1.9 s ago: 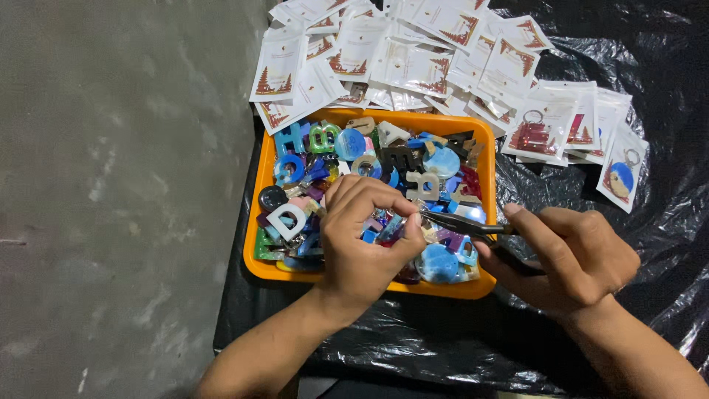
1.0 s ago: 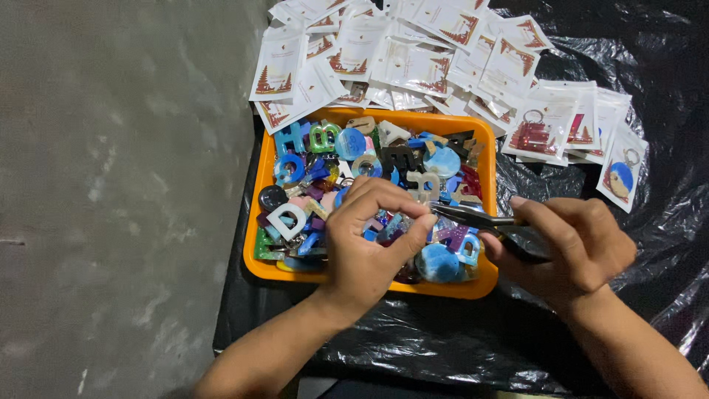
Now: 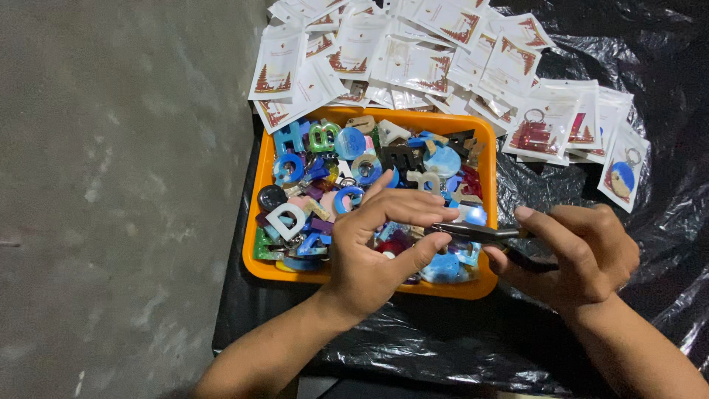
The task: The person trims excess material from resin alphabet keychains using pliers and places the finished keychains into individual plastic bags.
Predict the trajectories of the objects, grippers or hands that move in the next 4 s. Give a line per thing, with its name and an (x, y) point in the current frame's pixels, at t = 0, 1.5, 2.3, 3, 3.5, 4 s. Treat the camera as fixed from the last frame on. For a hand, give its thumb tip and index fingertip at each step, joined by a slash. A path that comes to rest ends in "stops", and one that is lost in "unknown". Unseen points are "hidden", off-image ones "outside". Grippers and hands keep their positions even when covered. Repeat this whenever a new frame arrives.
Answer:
black-handled needle-nose pliers: (496, 237) (552, 202) (518, 219) (525, 226) (534, 234) (534, 234)
blue and beige resin letter keychain: hidden hidden hidden (394, 200) (371, 196) hidden
white plastic pouch with red print: (491, 110) (491, 110) (491, 110) (493, 102) (455, 115) (360, 177)
left hand: (448, 237)/(435, 226) (437, 212)/(433, 200) (414, 206)/(420, 196) (404, 201)/(415, 197) (374, 176)/(392, 163) (383, 170)/(402, 162)
right hand: (489, 244)/(525, 212) (535, 210)/(562, 186) (505, 226)/(538, 220) (482, 109)/(489, 91) (505, 108)/(494, 106) (415, 195)/(407, 178)

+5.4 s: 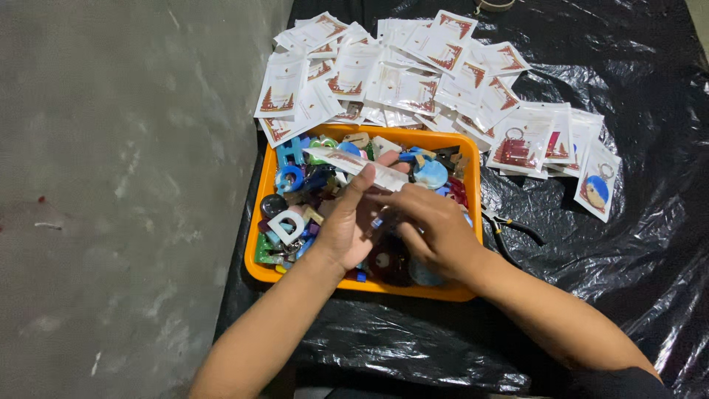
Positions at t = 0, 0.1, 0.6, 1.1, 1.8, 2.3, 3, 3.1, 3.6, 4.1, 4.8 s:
blue and beige resin letter keychain: (379, 219) (378, 218) (424, 179) (417, 181) (378, 183) (364, 181) (424, 193) (428, 202) (403, 228) (453, 188) (595, 181)
white plastic pouch with red print: (357, 167) (356, 169) (343, 159) (373, 180) (373, 177) (387, 182) (438, 167) (429, 182) (403, 209) (454, 163) (603, 170)
left hand: (369, 168)/(396, 156) (365, 167)/(392, 155) (362, 172)/(371, 128) (382, 196)/(395, 165) (398, 206)/(385, 150) (411, 211)/(402, 156) (406, 188)/(401, 164) (397, 180)/(397, 169) (380, 177)/(389, 195) (358, 170)/(378, 173) (382, 180)/(392, 178)
right hand: (401, 215)/(374, 201) (393, 221)/(370, 205) (429, 188)/(423, 175) (429, 181)/(433, 160) (432, 199)/(401, 187) (409, 195)/(380, 182) (449, 151)/(469, 119) (430, 159)/(440, 152) (424, 173)/(404, 189) (462, 179)/(473, 119) (610, 177)/(627, 151)

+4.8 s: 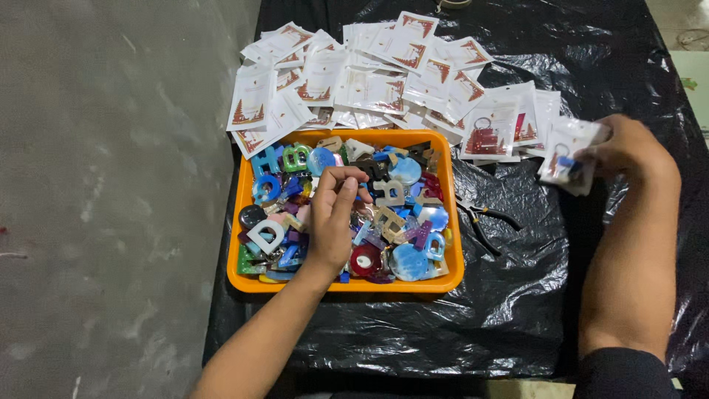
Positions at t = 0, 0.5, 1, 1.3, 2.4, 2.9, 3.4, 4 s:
blue and beige resin letter keychain: (564, 163) (577, 134) (572, 134) stops
white plastic pouch with red print: (571, 152) (577, 126) (572, 126) stops
beige resin letter B keychain: (389, 193) (389, 193) (389, 193) (389, 193) (380, 210) (375, 221) stops
left hand: (352, 181)/(363, 179) (354, 183)/(365, 179) (321, 167)/(326, 159) (338, 173)/(341, 167) (371, 200)/(365, 200) (373, 207)/(369, 206) (364, 198)/(363, 201) (366, 195)/(371, 202)
right hand: (578, 158)/(592, 132) (600, 115)/(611, 104) (531, 111)/(526, 101) (407, 198)/(407, 185) (404, 207)/(402, 200) (417, 200)/(408, 201) (398, 215)/(390, 203) (404, 213)/(393, 213)

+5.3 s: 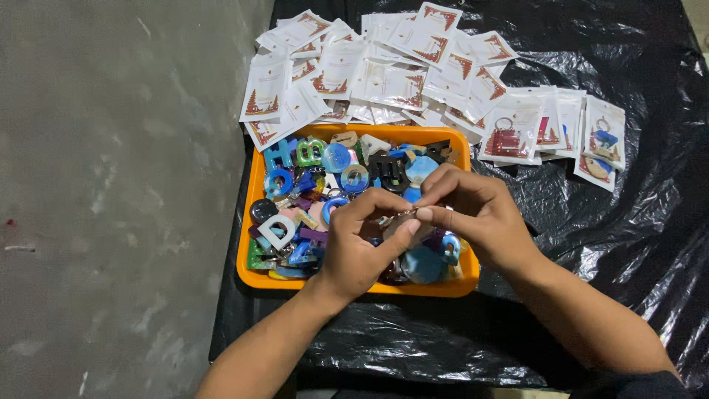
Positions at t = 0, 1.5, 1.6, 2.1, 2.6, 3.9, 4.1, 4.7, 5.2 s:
black-handled needle-nose pliers: hidden hidden hidden (490, 218) (499, 228) (513, 238) (527, 226) (544, 209) (464, 216)
beige resin letter B keychain: (405, 228) (407, 232) (406, 231) (415, 231) (407, 222) (411, 226) (412, 227) (413, 227) (420, 234)
left hand: (417, 223)/(409, 211) (421, 234)/(420, 219) (418, 232)/(417, 219) (410, 217)/(407, 215) (400, 204)/(399, 197) (407, 208)/(406, 203) (406, 208)/(405, 204) (405, 210)/(406, 203) (408, 218)/(408, 209)
right hand: (420, 213)/(417, 205) (424, 218)/(436, 219) (423, 217)/(434, 217) (450, 207)/(450, 194) (495, 248)/(516, 225) (514, 261)/(532, 222) (528, 247)/(537, 209) (543, 216)/(545, 203) (459, 230)/(465, 204)

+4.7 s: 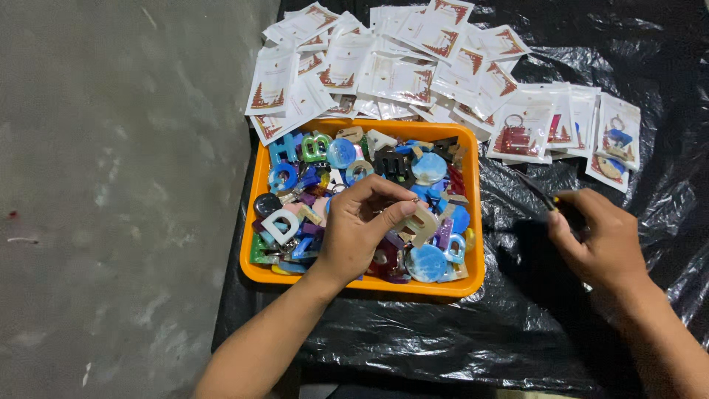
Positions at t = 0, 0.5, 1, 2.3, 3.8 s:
black-handled needle-nose pliers: (554, 207) (472, 213) (473, 230) (483, 229) (465, 223)
beige resin letter B keychain: (419, 224) (426, 231) (432, 244) (428, 226) (417, 218)
left hand: (411, 206)/(413, 199) (415, 214)/(414, 206) (422, 228)/(422, 221) (421, 222)/(413, 213) (416, 216)/(409, 210)
right hand: (553, 215)/(555, 201) (466, 228)/(473, 201) (468, 244)/(479, 201) (475, 237)/(497, 201) (463, 220)/(473, 195)

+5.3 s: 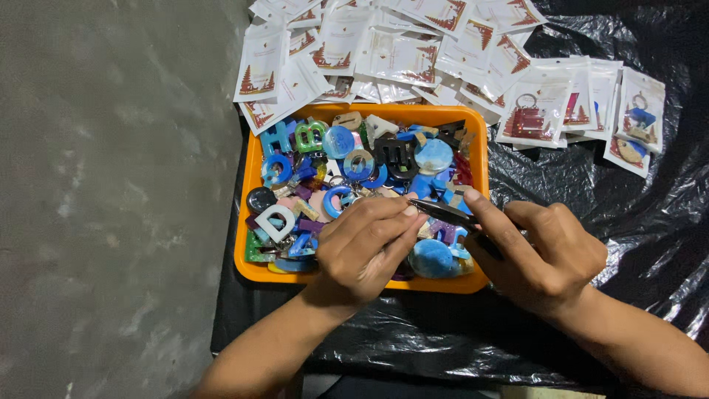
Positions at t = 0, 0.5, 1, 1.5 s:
black-handled needle-nose pliers: (470, 224) (471, 224) (507, 223) (492, 242)
beige resin letter B keychain: (422, 228) (424, 228) (437, 230) (448, 261)
left hand: (424, 219)/(415, 218) (424, 220)/(416, 219) (423, 226)/(417, 215) (431, 255)/(425, 241)
right hand: (465, 222)/(473, 193) (466, 223)/(474, 191) (503, 243)/(495, 201) (489, 258)/(482, 217)

